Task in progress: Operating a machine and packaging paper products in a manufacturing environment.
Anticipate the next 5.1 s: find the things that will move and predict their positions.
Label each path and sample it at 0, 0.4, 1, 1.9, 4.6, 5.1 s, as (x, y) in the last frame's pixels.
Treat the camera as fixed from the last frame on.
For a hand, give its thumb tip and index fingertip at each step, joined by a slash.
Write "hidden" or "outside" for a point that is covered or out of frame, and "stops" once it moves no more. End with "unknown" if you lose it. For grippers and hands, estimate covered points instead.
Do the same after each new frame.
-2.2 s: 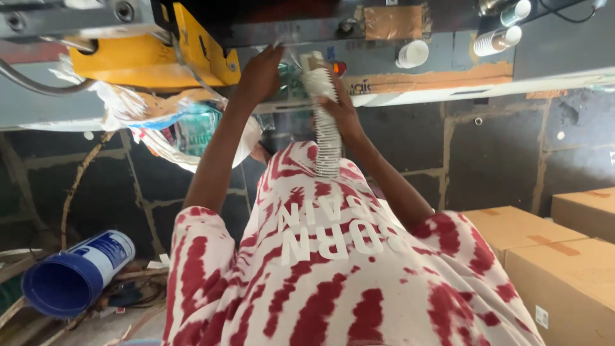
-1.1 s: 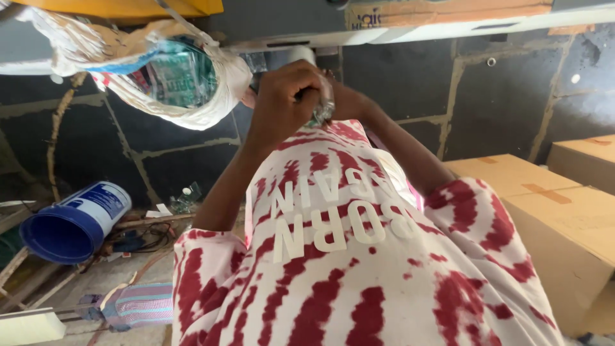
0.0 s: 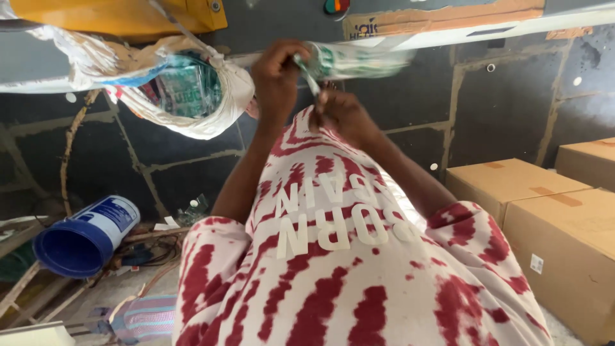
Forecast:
stack of white paper cups: (360, 62) (365, 85) (356, 90) (342, 97) hidden hidden
clear plastic sleeve with green print: (351, 62) (359, 80) (317, 54) (344, 88) hidden hidden
stack of white paper cups: hidden hidden hidden hidden (360, 81) (378, 82)
left hand: (296, 60)/(305, 55) (329, 58)/(342, 49) (313, 58)/(317, 48) (344, 65)/(351, 63) (363, 106)/(365, 71) (380, 106)/(383, 67)
right hand: (322, 90)/(321, 104) (357, 46)/(358, 48) (319, 72)/(319, 49) (357, 72)/(350, 62) outside unknown

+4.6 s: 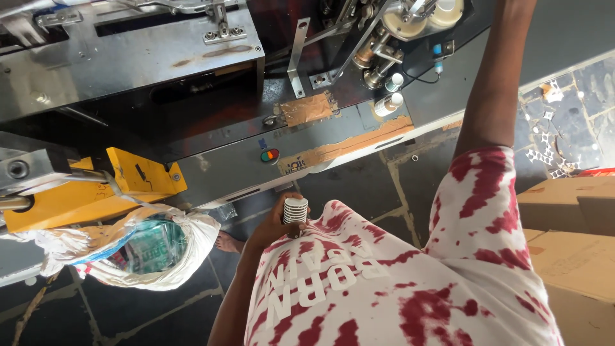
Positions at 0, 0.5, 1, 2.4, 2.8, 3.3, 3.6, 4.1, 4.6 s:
stack of white paper cups: (295, 210) (307, 207) (288, 183) (303, 186) (223, 164) (230, 167) stops
clear plastic sleeve with green print: hidden hidden hidden hidden hidden hidden (163, 240) outside (150, 266)
left hand: (305, 227)/(300, 200) (317, 224)/(312, 194) (303, 199)/(281, 168) (286, 240)/(280, 203) (192, 179)/(185, 162) (163, 257)/(150, 254) (167, 254)/(166, 254) outside (143, 275)/(140, 274)

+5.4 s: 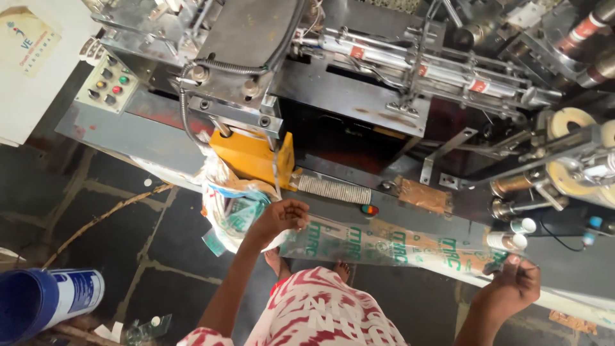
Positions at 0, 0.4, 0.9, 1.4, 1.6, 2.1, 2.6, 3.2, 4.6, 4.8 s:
stack of white paper cups: (332, 189) (332, 189) (332, 189) (332, 189) (332, 189) (332, 189) (332, 189) (333, 198) (363, 275) (366, 265)
clear plastic sleeve with green print: (394, 247) (389, 237) (378, 237) (375, 247) (374, 247) (370, 287) (368, 274) (326, 225) (348, 263) (367, 260)
left hand: (303, 220)/(306, 210) (320, 219)/(317, 208) (361, 252)/(357, 244) (348, 261)/(356, 256) (350, 259)/(354, 254) (374, 301)/(375, 295) (361, 269)/(368, 266) (306, 182)/(308, 170) (359, 288)/(367, 265) (364, 274)/(376, 257)
right hand: (514, 256)/(508, 260) (465, 263)/(469, 258) (363, 256)/(367, 256) (363, 260)/(359, 257) (360, 275)/(353, 277) (388, 286)/(388, 280) (378, 279)/(394, 272) (348, 220)/(356, 204) (361, 274)/(366, 254) (365, 257)/(366, 235)

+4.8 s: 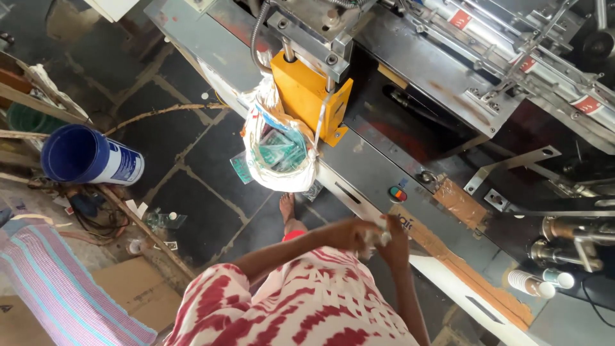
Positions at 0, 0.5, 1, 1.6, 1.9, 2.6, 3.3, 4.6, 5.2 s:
stack of white paper cups: (370, 242) (403, 225) (388, 206) (427, 275) (384, 222) (359, 224) (352, 224) (359, 221) (361, 223)
clear plastic sleeve with green print: (373, 238) (404, 225) (388, 202) (418, 266) (384, 221) (357, 221) (351, 220) (358, 218) (359, 219)
left hand: (365, 248)/(383, 238) (379, 235)/(387, 202) (374, 223)/(378, 210) (370, 217)/(378, 211) (377, 226)/(387, 221) (351, 214)/(358, 211) (348, 216)/(351, 211) (351, 216)/(357, 211) (355, 215)/(357, 208)
right hand: (372, 236)/(382, 216) (391, 228)/(380, 241) (386, 216)/(395, 204) (374, 223)/(372, 224) (387, 210)/(386, 211) (359, 221)/(363, 210) (352, 222)/(356, 212) (369, 217)/(378, 208) (367, 225)/(369, 215)

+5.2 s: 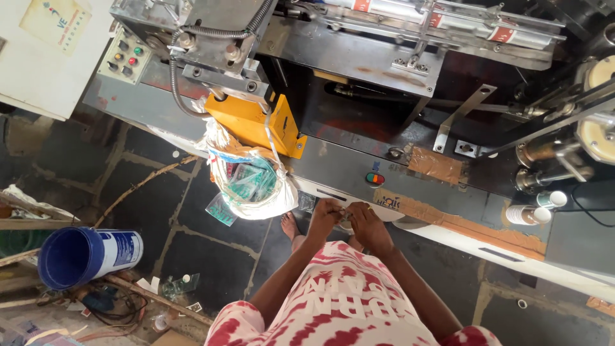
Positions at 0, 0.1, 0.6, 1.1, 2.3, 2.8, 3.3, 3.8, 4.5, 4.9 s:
stack of white paper cups: (345, 221) (344, 222) (352, 226) (375, 221) hidden hidden hidden hidden hidden hidden
clear plastic sleeve with green print: (345, 217) (344, 218) (352, 222) (384, 211) hidden hidden hidden hidden hidden hidden
left hand: (341, 214)/(341, 207) (341, 213)/(335, 203) (348, 218)/(354, 213) (371, 216)/(376, 217) (421, 252)/(437, 243) (315, 224)/(318, 215) (189, 232)/(185, 208) (71, 283)/(59, 273) outside outside
right hand: (352, 220)/(350, 210) (351, 224)/(348, 212) (359, 218)/(359, 216) (416, 197)/(432, 188) (406, 286)/(396, 268) (321, 257)/(305, 255) (179, 248)/(172, 251) (53, 294)/(63, 300) (26, 330)/(28, 329) (45, 333)/(31, 341)

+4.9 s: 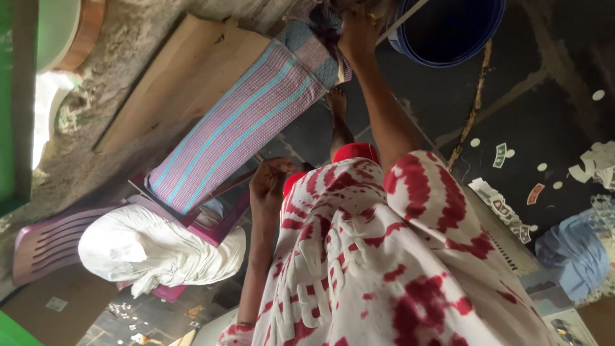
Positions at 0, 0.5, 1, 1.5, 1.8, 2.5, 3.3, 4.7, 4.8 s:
small dark checked cloth: (317, 46) (297, 72) (274, 96) (263, 110) (280, 121) (471, 31) hidden hidden hidden
stack of cream paper cup blanks: outside outside (307, 42) (305, 45) (319, 52) (319, 52) (306, 55) (314, 49) (327, 37)
pink and blue striped cloth: (235, 130) (235, 130) (235, 130) (235, 130) (235, 130) (235, 131) (228, 143) (229, 141) (232, 138)
left hand: (284, 166)/(288, 162) (281, 87)/(288, 83) (252, 101)/(250, 86) (238, 113)/(231, 93) (264, 122)/(260, 100) (310, 72)/(295, 81) (286, 94)/(279, 85) (300, 94)/(303, 81) (309, 100)/(311, 83)
right hand: (350, 29)/(350, 8) (295, 115)/(294, 99) (311, 75)/(322, 29) (307, 80)/(322, 27) (311, 93)/(307, 45) (472, 58)/(486, 52) (301, 83)/(311, 29) (317, 73)/(311, 27) (328, 62)/(334, 12)

